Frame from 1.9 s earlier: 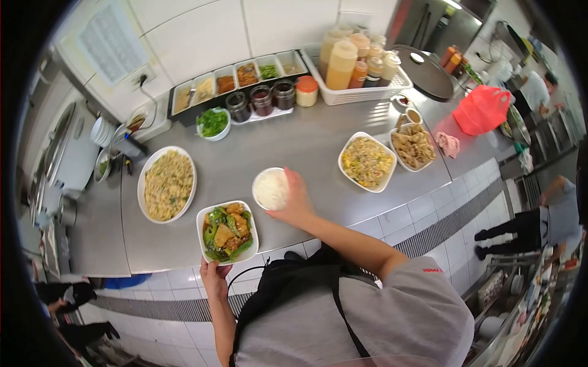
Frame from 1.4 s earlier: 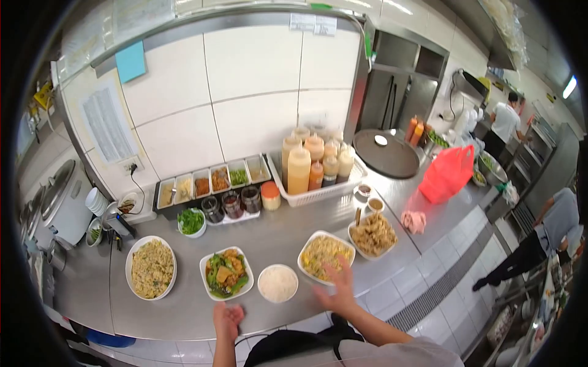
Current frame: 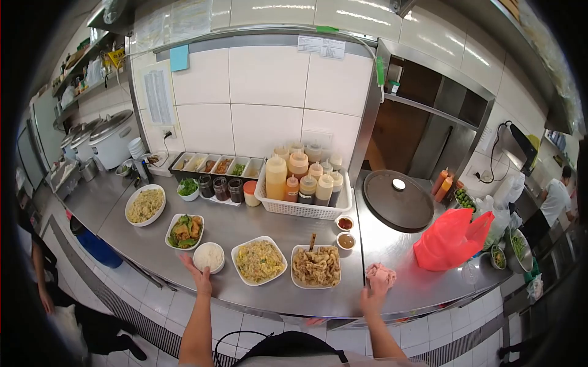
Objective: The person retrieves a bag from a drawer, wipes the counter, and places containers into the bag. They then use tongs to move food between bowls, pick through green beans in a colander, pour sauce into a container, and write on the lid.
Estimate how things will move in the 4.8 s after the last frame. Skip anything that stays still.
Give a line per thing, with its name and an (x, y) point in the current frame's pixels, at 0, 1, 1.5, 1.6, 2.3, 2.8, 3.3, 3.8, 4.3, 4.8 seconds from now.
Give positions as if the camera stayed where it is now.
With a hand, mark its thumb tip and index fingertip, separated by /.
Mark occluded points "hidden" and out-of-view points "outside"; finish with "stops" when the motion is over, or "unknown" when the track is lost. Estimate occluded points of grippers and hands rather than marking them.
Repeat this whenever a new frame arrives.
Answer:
square white dish of green pepper stir-fry: (185, 232) (185, 232) (185, 232) (185, 232) (185, 232) (184, 231) (186, 229) (176, 262) (332, 292) (398, 271)
pink cleaning cloth: (381, 275) (374, 269) (379, 276) (379, 276) (379, 276) (379, 276) (379, 276) (374, 272) (366, 272) (403, 292)
left hand: (208, 263)/(180, 253) (216, 282)/(217, 277) (216, 267)/(197, 252) (217, 263)/(195, 248) (188, 261)/(192, 257) (183, 243)/(181, 242) (181, 243)/(177, 238) (158, 275)/(163, 261) (312, 302)/(315, 285) (391, 286)/(384, 275)
right hand: (365, 284)/(375, 271) (374, 274)/(377, 265) (309, 283)/(308, 278) (306, 278)/(305, 274) (295, 282)/(293, 279) (294, 283)/(293, 281) (293, 284)/(292, 281) (368, 277)/(369, 267) (374, 260)/(371, 258) (417, 280)/(414, 281)

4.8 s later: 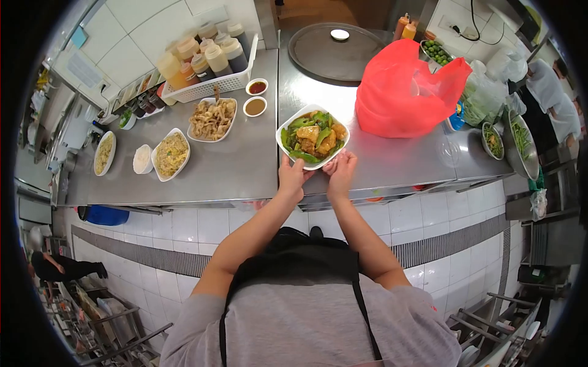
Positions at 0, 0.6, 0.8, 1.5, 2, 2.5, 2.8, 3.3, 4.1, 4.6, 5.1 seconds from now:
square white dish of green pepper stir-fry: (312, 137) (309, 124) (310, 123) (313, 122) (321, 57) (331, 46) stops
small bowl of white rice: (142, 159) (142, 159) (142, 159) (142, 159) (142, 159) (142, 159) (142, 159) (141, 163) (320, 50) (349, 62) (349, 62)
pink cleaning cloth: (332, 166) (320, 168) (307, 186) (250, 140) (227, 172) (228, 169) (208, 193) (137, 187) stops
left hand: (303, 158)/(296, 143) (320, 172)/(316, 153) (302, 180)/(299, 170) (261, 151)/(257, 138) (236, 174)/(232, 172) (230, 172)/(227, 171) (184, 191)/(190, 191) (137, 186)/(128, 184) (140, 177)/(132, 176) stops
right hand: (343, 150)/(341, 151) (325, 137)/(322, 139) (321, 138)/(317, 135) (317, 137)/(315, 132) (320, 62)/(319, 64) (262, 89)/(258, 95) (181, 174)/(176, 161) (140, 177)/(126, 148) (301, 55)/(325, 20) (321, 38)/(346, 11) outside

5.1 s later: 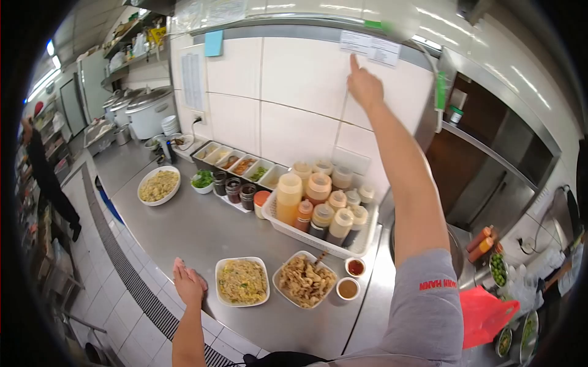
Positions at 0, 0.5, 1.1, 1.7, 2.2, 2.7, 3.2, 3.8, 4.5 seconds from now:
pink cleaning cloth: (187, 273) (187, 273) (198, 298) (255, 328) (292, 338) (313, 344) (320, 349) (373, 362) (398, 348)
white paper order ticket: (355, 42) (363, 94) (453, 212) (448, 203) (523, 238) (487, 290) hidden hidden hidden
left hand: (191, 269)/(180, 260) (191, 268)/(181, 259) (204, 293)/(192, 285) (267, 331)/(250, 319) (313, 342)/(306, 326) (332, 340)/(321, 329) (340, 343)/(333, 332) (406, 350)/(403, 338) (219, 301)/(218, 293)
right hand: (355, 73)/(355, 54) (368, 103)/(368, 104) (458, 216)/(457, 214) (452, 215)/(449, 213) (525, 241)/(527, 236) (494, 292)/(495, 288) (479, 301)/(480, 296) (491, 339)/(492, 335) (326, 309)/(330, 299)

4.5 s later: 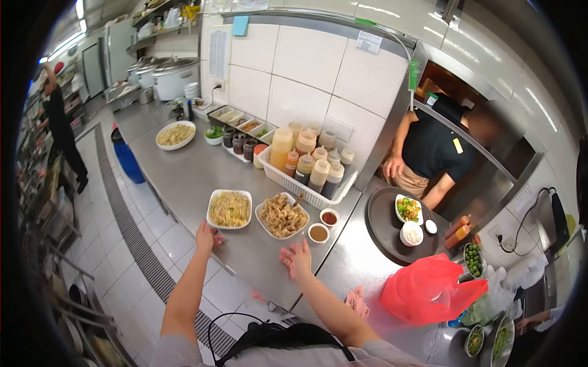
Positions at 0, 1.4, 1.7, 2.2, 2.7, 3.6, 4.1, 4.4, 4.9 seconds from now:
square white dish of fried rice: (229, 209) (250, 189) (250, 189) (250, 189) (250, 189) (250, 189) hidden hidden hidden
pink cleaning cloth: (357, 302) (348, 309) (348, 311) (348, 309) (359, 305) (365, 313) stops
left hand: (207, 222)/(208, 217) (229, 209)/(227, 214) (229, 210)/(227, 214) (229, 212)/(228, 215) (295, 271)/(299, 266) outside (502, 340)/(505, 342) (492, 342)/(499, 343) (502, 348)/(507, 342)
right hand: (295, 243)/(301, 239) (349, 296)/(360, 288) (348, 296)/(350, 299) (346, 297)/(350, 295) (354, 310)/(361, 306) outside outside outside outside

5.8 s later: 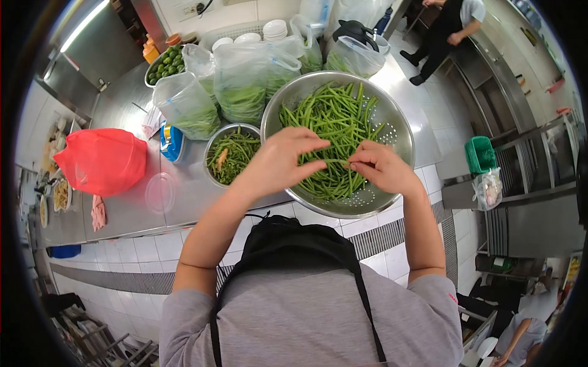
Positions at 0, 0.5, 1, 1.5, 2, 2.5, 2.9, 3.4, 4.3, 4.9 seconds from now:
green bean: (334, 162) (326, 153) (318, 162) (239, 135) (233, 155) hidden hidden hidden hidden hidden
green bean: hidden hidden hidden hidden hidden hidden (353, 185) (343, 154) (212, 152) (200, 169)
left hand: (321, 160)/(326, 141) (301, 153)/(302, 147) (297, 161)/(296, 153) (227, 144)/(226, 136) (231, 148)/(230, 159) (269, 180)/(284, 169) (324, 193)/(333, 183) (337, 147)/(336, 149) (188, 151)/(194, 149) (187, 170)/(196, 180)
right hand: (354, 165)/(352, 162) (373, 152)/(374, 142) (339, 169)/(341, 165) (354, 162)/(359, 147) (445, 198)/(436, 197) (362, 193)/(366, 190) (370, 195)/(376, 198) (359, 162)/(361, 161) (229, 157)/(231, 149) (210, 162)/(206, 162)

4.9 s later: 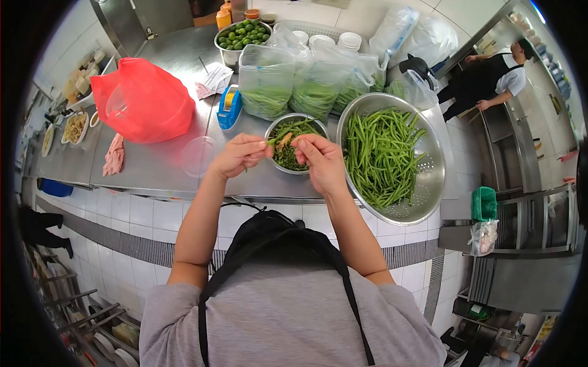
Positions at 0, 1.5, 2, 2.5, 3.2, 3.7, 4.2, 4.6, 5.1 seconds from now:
pink cleaning cloth: (114, 155) (114, 155) (114, 155) (114, 155) (114, 155) (114, 155) (114, 155) (114, 160) (81, 173)
white paper tub of brown stew: hidden hidden hidden (152, 163) (153, 166) (103, 204) (66, 237) (56, 216) (51, 195)
green bean: (282, 143) (309, 130) (309, 141) hidden hidden hidden hidden hidden hidden
left hand: (264, 141)/(268, 153) (316, 135)/(321, 140) (318, 143)/(323, 144) (332, 138)/(341, 125) (160, 174)/(163, 178) (125, 208)/(126, 208) (78, 245)/(73, 240) (65, 226)/(63, 221) (55, 206)/(58, 194)
right hand: (301, 139)/(293, 139) (395, 142)/(396, 140) (392, 142)/(399, 133) (292, 197)/(292, 192) (249, 197)/(248, 195) (134, 171)/(138, 169) (84, 155)/(85, 148) (111, 149)/(113, 146) (73, 163)/(76, 161)

